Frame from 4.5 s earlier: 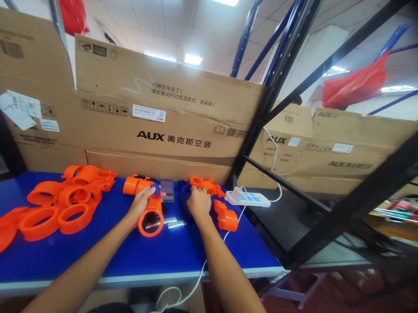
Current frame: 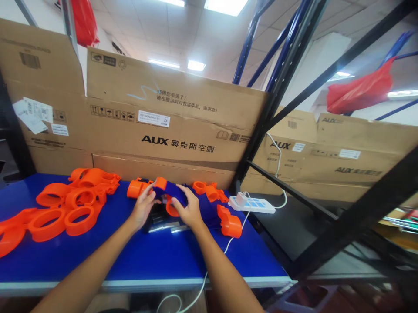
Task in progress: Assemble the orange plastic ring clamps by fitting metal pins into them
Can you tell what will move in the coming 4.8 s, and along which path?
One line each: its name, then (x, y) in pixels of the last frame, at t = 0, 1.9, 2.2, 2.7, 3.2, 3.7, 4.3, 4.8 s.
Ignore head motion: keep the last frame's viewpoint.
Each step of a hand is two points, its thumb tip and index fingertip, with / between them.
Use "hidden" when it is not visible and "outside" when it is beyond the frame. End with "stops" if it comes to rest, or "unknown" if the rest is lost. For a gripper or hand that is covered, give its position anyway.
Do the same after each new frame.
orange plastic ring clamp: (168, 199) (122, 192) stops
orange plastic ring clamp: (82, 218) (82, 218) (86, 215) (97, 202) (162, 208) (177, 204) (157, 196) (157, 198)
left hand: (157, 192)/(159, 182) (114, 183)/(107, 182) (108, 193)/(102, 188) (106, 176)/(103, 173) (164, 180)/(164, 178) (173, 182)/(171, 174) (152, 179)/(156, 182) (153, 180)/(156, 183)
right hand: (174, 198)/(176, 186) (187, 190)/(174, 200) (186, 190)/(175, 201) (187, 190)/(176, 202) (167, 197)/(169, 186) (183, 185)/(178, 185) (172, 208)/(173, 208) (165, 226)/(162, 228)

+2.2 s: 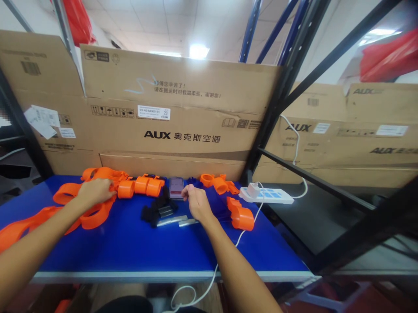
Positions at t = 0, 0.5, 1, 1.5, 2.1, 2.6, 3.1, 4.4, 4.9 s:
orange plastic ring clamp: (97, 212) (105, 200) (165, 204) (181, 198) (160, 192) (161, 193) stops
left hand: (116, 190)/(111, 186) (112, 174)/(110, 172) (168, 175)/(168, 173) (177, 176)/(175, 169) (156, 175)/(161, 178) (157, 176)/(161, 178) stops
right hand: (191, 185)/(180, 196) (192, 184)/(182, 197) (171, 192)/(173, 181) (187, 179)/(183, 179) (178, 203)/(180, 203) (172, 221)/(169, 223) (171, 222)/(166, 221) (172, 219)/(172, 219) (173, 215)/(174, 215)

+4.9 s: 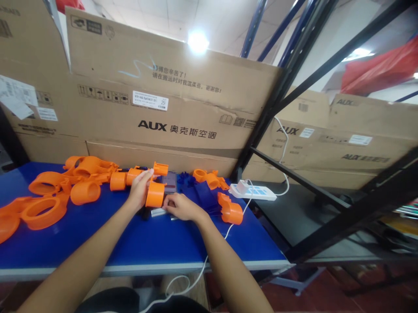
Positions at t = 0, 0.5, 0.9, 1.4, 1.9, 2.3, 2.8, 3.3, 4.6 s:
flat metal pin: (159, 211) (173, 192) (181, 184) (175, 205) (171, 207) (170, 207) hidden hidden (171, 184)
right hand: (166, 208)/(166, 209) (179, 185)/(175, 186) (186, 182)/(185, 182) (183, 187)/(179, 186) (178, 206)/(174, 205) (179, 208)/(174, 204) (174, 208)/(173, 205) (175, 201)/(171, 201) (178, 183)/(179, 182)

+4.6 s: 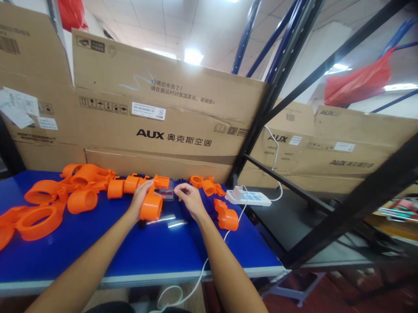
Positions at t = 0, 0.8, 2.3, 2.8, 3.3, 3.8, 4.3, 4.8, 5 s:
orange plastic ring clamp: (153, 201) (157, 204) (158, 206) (161, 206) (159, 205) (163, 208) (158, 206) (154, 204) (152, 204)
flat metal pin: (168, 191) (177, 183) (177, 183) (173, 181) (171, 181) (167, 182) (164, 181) (160, 179) (159, 178)
small black plastic piece: hidden hidden hidden hidden hidden hidden (165, 205) (170, 203) (177, 189)
right hand: (175, 190)/(176, 189) (181, 185)/(184, 181) (181, 185)/(182, 184) (183, 184)/(181, 182) (181, 185)/(179, 181) (177, 190)/(174, 183) (167, 207)/(162, 201) (171, 207)/(168, 202) (175, 193)/(174, 187)

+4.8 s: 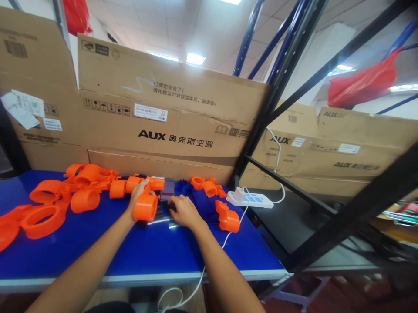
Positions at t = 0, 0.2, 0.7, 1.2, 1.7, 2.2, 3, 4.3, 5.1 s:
orange plastic ring clamp: (155, 205) (154, 204) (164, 213) (158, 212) (156, 210) (156, 212) (156, 213) (160, 215) (160, 217)
small black plastic piece: (171, 204) (178, 190) (168, 188) (163, 187) (163, 185) (163, 186) (163, 187) stops
small dark blue plastic clip: hidden hidden hidden hidden hidden hidden (182, 185) (178, 181) (170, 188)
right hand: (172, 208)/(169, 203) (176, 194)/(175, 188) (176, 192)/(172, 189) (184, 187)/(181, 182) (178, 200)/(179, 189) (180, 198)/(178, 195) (181, 194)/(178, 187) (178, 189)/(181, 181) (173, 198)/(172, 194)

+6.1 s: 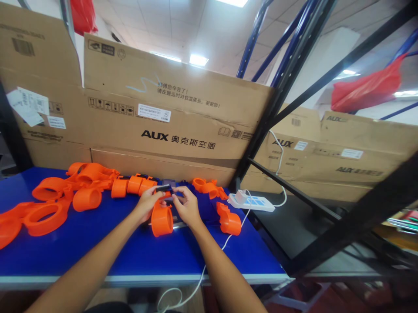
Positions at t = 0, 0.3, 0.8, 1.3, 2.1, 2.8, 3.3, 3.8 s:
small black plastic piece: (163, 189) (162, 188) (166, 190) (170, 192) hidden hidden hidden hidden
dark blue plastic cover: hidden hidden hidden hidden hidden (207, 194) (203, 189) (185, 194)
left hand: (166, 192)/(164, 187) (166, 192)/(164, 188) (168, 196)/(167, 184) (173, 202)/(175, 187) (170, 194)/(173, 190) (162, 184)/(168, 184) (164, 187)/(171, 186) (168, 195)/(172, 188)
right hand: (174, 195)/(173, 192) (173, 196)/(171, 195) (178, 189)/(176, 186) (178, 189)/(176, 188) (175, 189)/(175, 190) (209, 195)/(208, 185) (207, 187)/(205, 179) (183, 189)/(185, 185)

